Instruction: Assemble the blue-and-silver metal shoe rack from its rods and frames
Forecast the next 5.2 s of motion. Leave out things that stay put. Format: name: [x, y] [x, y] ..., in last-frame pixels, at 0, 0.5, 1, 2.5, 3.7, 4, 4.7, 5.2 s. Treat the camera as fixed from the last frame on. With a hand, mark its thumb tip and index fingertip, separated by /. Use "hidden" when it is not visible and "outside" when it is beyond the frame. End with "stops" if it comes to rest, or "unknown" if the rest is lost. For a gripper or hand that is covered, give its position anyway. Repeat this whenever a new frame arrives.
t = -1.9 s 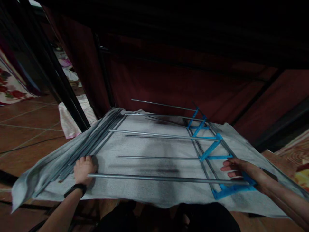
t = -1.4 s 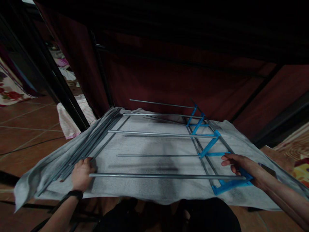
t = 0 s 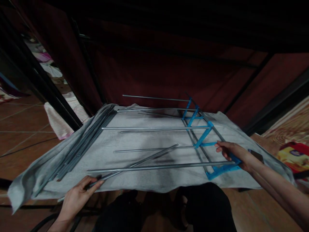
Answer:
silver metal rod: [125, 169] [145, 163] [146, 163] [151, 159] [149, 164] [151, 168] [148, 171] [149, 172]
left hand: [100, 183]/[96, 183] [127, 166]/[125, 167] [139, 165]/[142, 158] [165, 168]/[171, 162] [167, 169]/[174, 164] [174, 173]/[181, 169] [176, 175]/[182, 172] [177, 176]/[182, 172]
right hand: [217, 142]/[215, 145] [217, 142]/[216, 145] [217, 141]/[216, 145] [220, 139]/[219, 142] [219, 138]/[218, 139] stops

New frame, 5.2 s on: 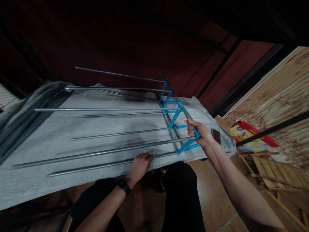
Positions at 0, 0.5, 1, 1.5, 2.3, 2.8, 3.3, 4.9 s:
silver metal rod: [116, 163] [113, 166] [113, 164] [114, 164] [104, 164] [104, 166] [105, 167] [109, 162]
left hand: [148, 161]/[154, 156] [153, 160]/[156, 158] [151, 161]/[156, 157] [152, 161]/[158, 156] [151, 160]/[157, 158] [153, 160]/[156, 160] stops
right hand: [187, 121]/[186, 122] [189, 121]/[187, 122] [196, 124]/[189, 126] [201, 130]/[195, 137] [199, 132]/[196, 141] [198, 132]/[196, 141] [198, 132]/[197, 142] [198, 132]/[194, 140]

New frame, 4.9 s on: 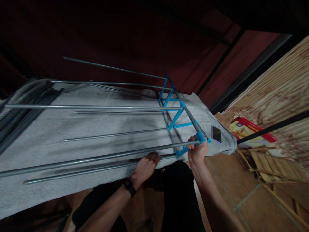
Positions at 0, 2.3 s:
silver metal rod: [105, 168] [117, 164]
left hand: [155, 162]/[158, 161] [147, 163]/[151, 159]

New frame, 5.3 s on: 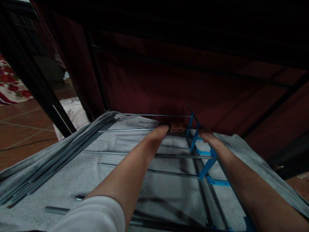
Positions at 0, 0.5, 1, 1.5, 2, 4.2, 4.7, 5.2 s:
silver metal rod: hidden hidden [130, 116] [141, 123] [143, 117] [152, 126] [148, 123] [150, 135]

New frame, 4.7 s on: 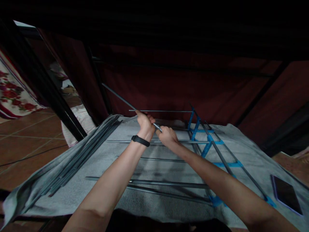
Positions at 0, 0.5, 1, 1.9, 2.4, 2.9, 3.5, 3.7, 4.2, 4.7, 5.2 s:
silver metal rod: [150, 121] [151, 132] [147, 124] [146, 132] [149, 130] [172, 139] [161, 144] [162, 141] [153, 137] [145, 139] [142, 136]
left hand: [136, 111]/[145, 114] [136, 113]/[142, 120] [130, 112]/[141, 116] [133, 116]/[141, 122] [139, 117]/[145, 123] [170, 149]/[171, 148] [160, 149]/[162, 148] [162, 147]/[164, 143] [155, 141]/[155, 139] [143, 144]/[140, 145] [138, 141]/[135, 142]

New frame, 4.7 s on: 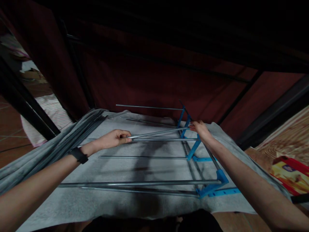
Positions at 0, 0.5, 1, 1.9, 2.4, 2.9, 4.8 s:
silver metal rod: [135, 137] [131, 134] [134, 130] [145, 124] [145, 123] [145, 121] [139, 120]
left hand: [133, 143]/[129, 144] [127, 139]/[124, 141] [137, 133]/[140, 130] [151, 124]/[152, 123] [153, 123]/[154, 121] [153, 122]/[155, 119] [160, 122]/[160, 119]
right hand: [192, 123]/[190, 120] [187, 129]/[183, 128] [183, 130]/[181, 131] [191, 122]/[190, 122] unknown

